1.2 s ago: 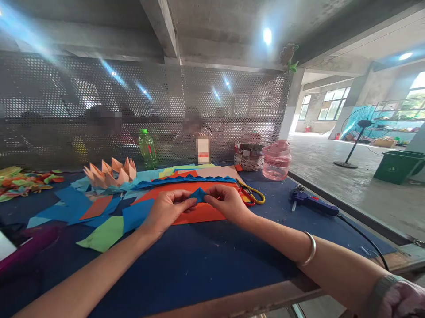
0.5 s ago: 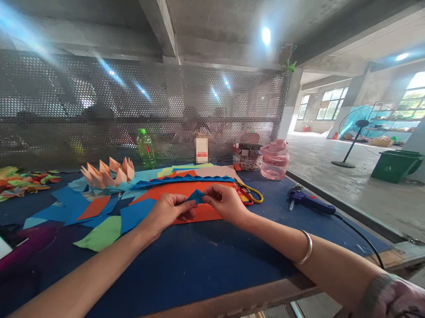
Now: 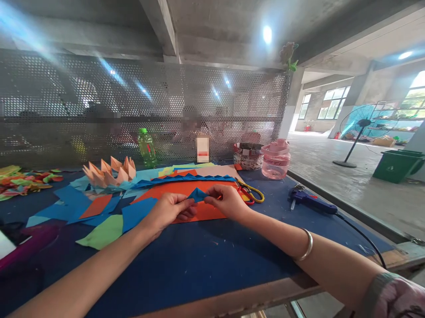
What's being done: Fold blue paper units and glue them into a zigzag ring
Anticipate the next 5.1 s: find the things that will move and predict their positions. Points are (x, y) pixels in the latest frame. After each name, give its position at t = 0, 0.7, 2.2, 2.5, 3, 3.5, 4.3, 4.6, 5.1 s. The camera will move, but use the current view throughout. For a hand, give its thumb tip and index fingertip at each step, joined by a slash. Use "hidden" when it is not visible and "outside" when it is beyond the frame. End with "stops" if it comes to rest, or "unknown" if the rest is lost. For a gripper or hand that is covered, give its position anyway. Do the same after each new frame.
left hand: (202, 200)/(196, 210) (197, 199)/(192, 209) (201, 202)/(197, 201) (201, 202)/(197, 201) (201, 202)/(197, 201) (200, 203)/(197, 203) (196, 203)/(199, 201) (194, 201)/(199, 201) (195, 195)/(197, 199)
right hand: (205, 200)/(205, 199) (207, 198)/(208, 197) (205, 200)/(203, 197) (206, 201)/(203, 197) (206, 202)/(203, 198) (203, 204)/(193, 201) stops

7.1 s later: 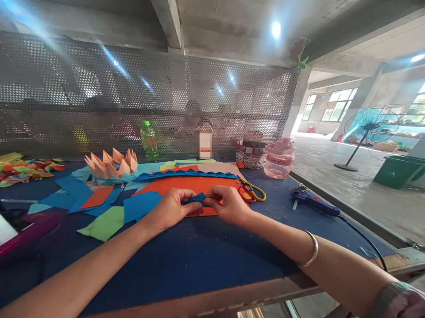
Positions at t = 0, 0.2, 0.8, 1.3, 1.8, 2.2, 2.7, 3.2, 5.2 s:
folded blue paper triangle: (197, 199) (199, 198) (198, 201) (198, 201) (200, 201) (201, 202) (212, 198) stops
blue zigzag paper chain: (186, 174) (186, 174) (186, 174) (186, 174) (186, 174) (186, 174) (182, 170) (174, 170) (170, 171)
blue hot glue gun: (314, 201) (314, 201) (314, 201) (314, 201) (314, 201) (314, 201) (314, 201) (314, 201) (307, 193)
left hand: (205, 205)/(202, 208) (203, 203)/(200, 207) (201, 205)/(200, 214) (201, 207)/(201, 212) (203, 203)/(196, 207) (201, 194)/(198, 193) (218, 169)/(216, 170) (222, 177)/(223, 175) (236, 173)/(230, 181)
right hand: (206, 201)/(209, 205) (206, 202)/(209, 204) (208, 204)/(211, 206) (206, 204)/(209, 206) (206, 203)/(208, 204) (210, 199)/(207, 202) (224, 185)/(219, 189) (241, 166)/(236, 168) (309, 202)/(308, 193)

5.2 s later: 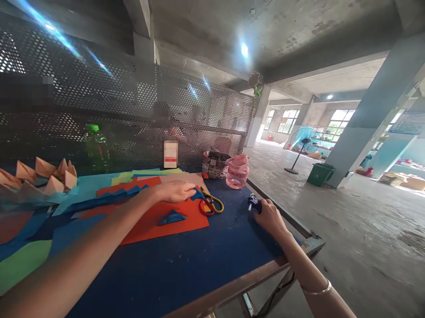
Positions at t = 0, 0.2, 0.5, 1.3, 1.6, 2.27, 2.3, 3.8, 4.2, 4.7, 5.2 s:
folded blue paper triangle: (173, 217) (173, 217) (173, 217) (173, 217) (173, 217) (173, 217) (173, 217) (173, 217) (173, 217) (168, 221) (198, 196)
blue hot glue gun: (256, 204) (259, 200) (260, 194) (220, 212) (219, 213) (219, 212) (219, 212) (267, 208) (263, 211) (265, 216) (265, 216)
left hand: (196, 192)/(191, 199) (197, 192)/(191, 199) (195, 193)/(191, 200) (195, 197)/(193, 202) (196, 198)/(196, 203) (197, 197)/(195, 202) (197, 197)/(195, 202) (191, 192)/(188, 199) (193, 193)/(190, 198) (190, 190)/(187, 194) (188, 188)/(185, 194)
right hand: (257, 211)/(257, 203) (262, 208)/(260, 202) (257, 202)/(253, 200) (227, 222)/(229, 223) (225, 222)/(227, 222) (226, 223)/(229, 224) (226, 223)/(229, 224) (265, 214)/(269, 210) (260, 210)/(259, 204) (172, 214)/(180, 215) (202, 201)/(199, 201)

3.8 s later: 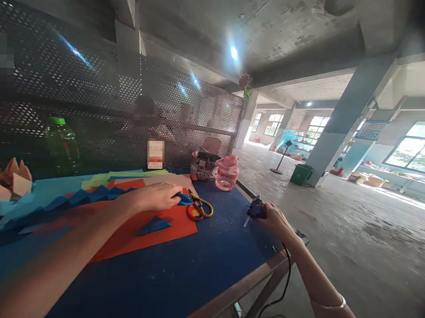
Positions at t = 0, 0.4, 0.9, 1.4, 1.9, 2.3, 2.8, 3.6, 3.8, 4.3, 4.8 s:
folded blue paper triangle: (155, 225) (155, 225) (150, 230) (186, 201) (191, 198) (190, 200) (189, 202) (190, 203) (189, 203) (190, 203) (193, 202)
blue zigzag paper chain: (100, 193) (95, 196) (89, 197) (84, 196) (85, 200) (87, 202) (88, 202) (88, 202) (88, 201) (88, 200) (90, 198)
blue hot glue gun: (257, 210) (255, 214) (259, 220) stops
left hand: (178, 197)/(174, 204) (180, 197)/(176, 204) (176, 194)/(174, 199) (175, 193)/(171, 199) (177, 195)/(171, 204) (178, 198)/(173, 206) (178, 199)/(172, 208) (183, 204)/(174, 210) stops
right hand: (255, 216)/(259, 212) (250, 213)/(249, 206) (155, 222)/(164, 223) (190, 207)/(187, 206) (196, 201)/(194, 202) (194, 203)/(194, 206) (195, 206)/(194, 208) (195, 205)/(196, 210) (195, 205)/(196, 210) (195, 205)/(195, 210) (192, 205)/(193, 203)

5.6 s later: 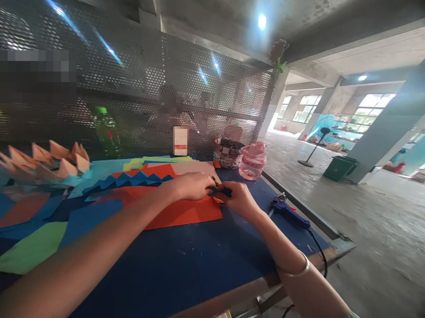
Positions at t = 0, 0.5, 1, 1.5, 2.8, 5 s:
folded blue paper triangle: (222, 189) (224, 192) (210, 183) stops
blue zigzag paper chain: (139, 179) (140, 181) (136, 174) (141, 176) (128, 187) (128, 187)
blue paper square: (90, 219) (90, 219) (90, 219) (90, 219) (84, 228) (146, 234)
left hand: (214, 191)/(211, 197) (213, 193)/(214, 197) (199, 182)/(199, 186) (195, 177)/(199, 169) (136, 192)/(135, 198) (30, 199)/(25, 193)
right hand: (217, 195)/(216, 192) (218, 196)/(217, 194) (223, 185)/(223, 176) (224, 186)/(222, 176) (173, 209)/(170, 207) (179, 206)/(189, 212)

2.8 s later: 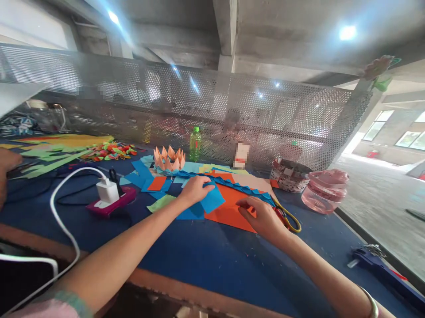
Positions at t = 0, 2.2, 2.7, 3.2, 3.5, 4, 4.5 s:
blue paper square: (211, 199) (243, 214) (243, 214) (244, 210) (248, 207) (238, 200) (247, 201)
left hand: (214, 187)/(211, 191) (162, 175)/(160, 171) (160, 164)/(157, 165) (215, 180)/(214, 180) (245, 202)/(242, 205) (230, 193)/(228, 193) (232, 197)/(235, 197)
right hand: (241, 208)/(237, 206) (245, 209)/(252, 217) (245, 209)/(251, 218) (246, 204)/(252, 214) (247, 201)/(248, 209) (252, 205)/(251, 190) (245, 204)/(244, 204)

